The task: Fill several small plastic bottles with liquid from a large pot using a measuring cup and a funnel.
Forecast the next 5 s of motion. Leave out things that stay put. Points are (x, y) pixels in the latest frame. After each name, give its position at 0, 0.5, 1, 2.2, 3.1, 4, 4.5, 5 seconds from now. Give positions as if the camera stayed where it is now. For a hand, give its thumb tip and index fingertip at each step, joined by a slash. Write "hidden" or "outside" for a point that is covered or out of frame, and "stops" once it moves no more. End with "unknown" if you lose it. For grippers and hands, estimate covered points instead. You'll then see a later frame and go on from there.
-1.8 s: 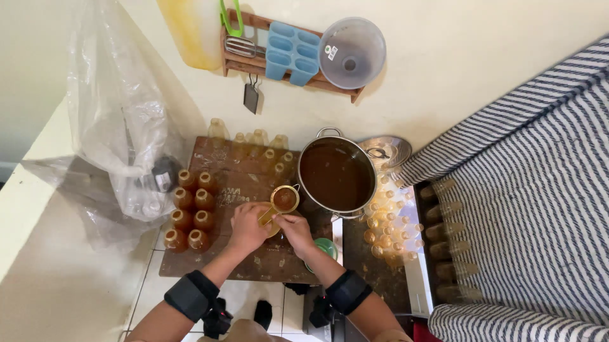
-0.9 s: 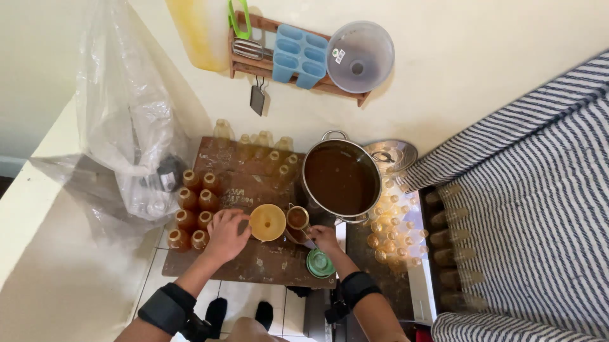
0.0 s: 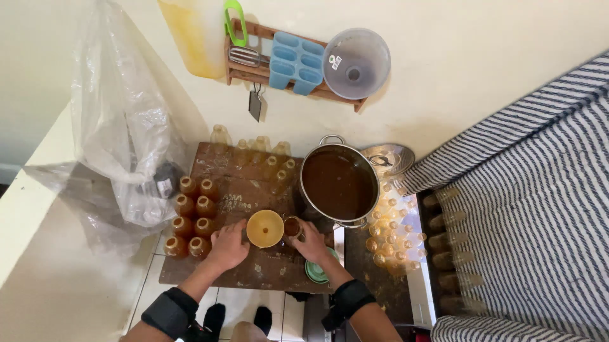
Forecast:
yellow plastic funnel: (265, 229) (274, 222) (312, 233) (308, 225) stops
small plastic bottle: hidden hidden (262, 233) (261, 230) (219, 189) (185, 145) (194, 161) (195, 159)
left hand: (246, 244)/(243, 219) (248, 245)/(243, 219) (243, 245)/(241, 222) (216, 232)/(212, 218) (225, 206)/(219, 181) (193, 152)/(184, 141) (194, 166)/(189, 155) (195, 167)/(192, 157)
right hand: (291, 238)/(296, 218) (270, 242)/(288, 203) (309, 249)/(324, 217) (259, 237)/(266, 219) (218, 191)/(224, 185) (231, 178)/(238, 168) (241, 185)/(246, 177) (241, 160)/(252, 145)

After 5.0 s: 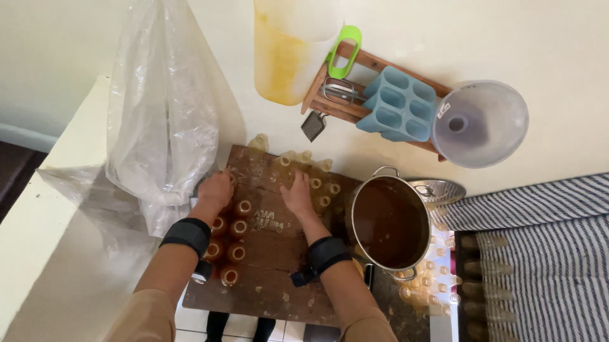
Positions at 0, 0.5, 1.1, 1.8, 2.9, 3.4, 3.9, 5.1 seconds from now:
small metal strainer: (330, 260) (330, 260) (330, 260) (330, 260) (330, 260) (330, 260) (325, 264) (304, 238)
yellow plastic funnel: (357, 268) (357, 268) (357, 268) (339, 272) (319, 269) (300, 266) stops
small plastic bottle: (281, 168) (284, 171) (284, 212) (288, 263) hidden hidden hidden hidden
left hand: (230, 186)/(226, 174) (233, 188)/(228, 162) (279, 230)/(282, 200) (295, 271)/(291, 250) (301, 282)/(301, 261) (294, 272)/(293, 254) (283, 288)/(278, 258) (302, 269)/(306, 266)
right hand: (282, 186)/(295, 169) (285, 176)/(288, 160) (287, 217)/(291, 203) (330, 293)/(353, 257) (314, 301)/(343, 254) (343, 297)/(349, 279) (343, 291)/(341, 286) (332, 283)/(326, 276)

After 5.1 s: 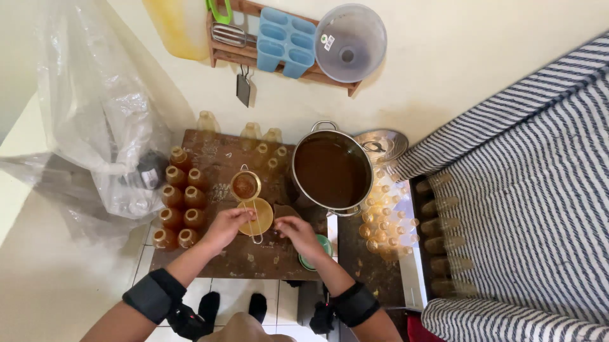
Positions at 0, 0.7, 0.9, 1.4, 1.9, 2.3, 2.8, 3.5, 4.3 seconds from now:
small metal strainer: (245, 185) (249, 207) (252, 213) (254, 216) stops
clear plastic measuring cup: (285, 215) (290, 220) (292, 220) (300, 212) (283, 212) (281, 208) (281, 208) (349, 183) (320, 174)
left hand: (249, 214)/(255, 214) (235, 227)/(230, 227) (235, 236)/(232, 222) (235, 236)/(235, 223) (236, 236)/(234, 225) (237, 235)/(236, 224) (237, 236)/(236, 222) (233, 239)/(232, 223) (232, 241)/(231, 224)
right hand: (280, 224)/(276, 222) (304, 233)/(300, 235) (309, 231)/(304, 232) (322, 220)/(324, 221) (289, 217)/(297, 211) (282, 219)/(290, 215) (284, 218)/(291, 214) (347, 195)/(353, 194) (337, 184)/(333, 189)

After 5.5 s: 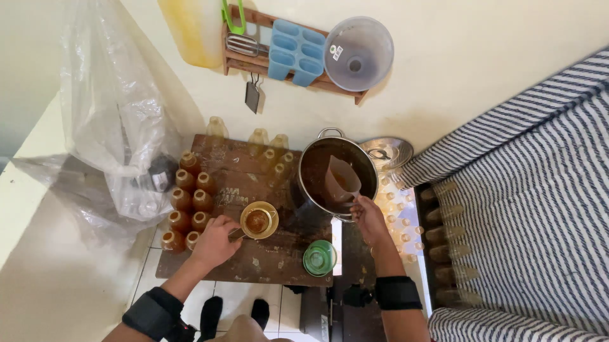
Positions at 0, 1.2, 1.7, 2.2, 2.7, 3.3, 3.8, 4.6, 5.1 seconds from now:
clear plastic measuring cup: (342, 181) (332, 188) (322, 204) (293, 222) (285, 220) (287, 218) (285, 218) (285, 212) (301, 203)
right hand: (362, 197)/(357, 202) (348, 208)/(340, 211) (344, 219)/(341, 228) (319, 225)/(319, 230) (307, 222)/(310, 223) (301, 222)/(308, 219) (295, 222)/(302, 220) (284, 230)/(290, 226) (327, 208)/(325, 210)

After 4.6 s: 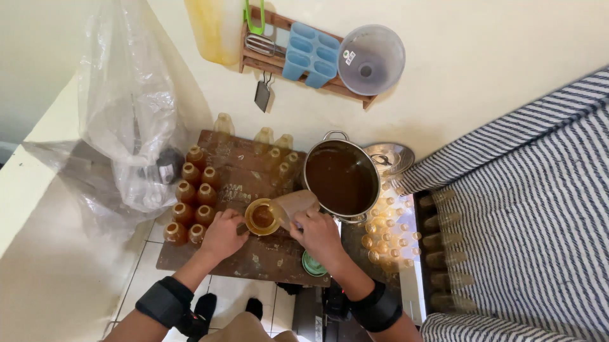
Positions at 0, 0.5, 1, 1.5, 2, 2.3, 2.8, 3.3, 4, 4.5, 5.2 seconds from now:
clear plastic measuring cup: (295, 208) (309, 201) (351, 182) (333, 186) (341, 178) (340, 184) (302, 202) (294, 210) (293, 208) (304, 208) (292, 217)
right hand: (293, 226)/(298, 222) (334, 208)/(331, 209) (350, 196)/(353, 198) (337, 195)/(339, 195) (358, 193)/(352, 195) (361, 195)/(355, 200) (325, 206)/(326, 209) (302, 216)/(310, 215) (302, 215)/(309, 210) (331, 214)/(327, 218) (304, 231)/(297, 234)

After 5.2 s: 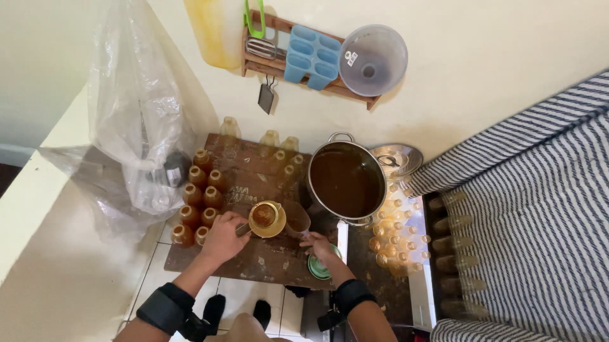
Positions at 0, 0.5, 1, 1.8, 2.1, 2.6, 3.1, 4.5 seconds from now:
small metal strainer: (265, 215) (266, 215) (280, 202) (303, 213) (295, 217) (294, 218) (295, 215) hidden
yellow plastic funnel: (267, 219) (267, 219) (267, 219) (267, 219) (267, 219) (267, 219) (267, 219) (291, 213)
left hand: (247, 237)/(245, 222) (249, 236)/(246, 221) (264, 228)/(261, 212) (253, 228)/(252, 221) (248, 230)/(243, 212) (251, 232)/(245, 212) (252, 231)/(245, 212) (247, 237)/(245, 213)
right hand: (309, 233)/(303, 236) (304, 243)/(310, 240) (283, 224)/(280, 228) (312, 227)/(308, 229) (305, 228)/(301, 232) (301, 233)/(300, 232) (304, 230)/(302, 227) (290, 229)/(300, 203)

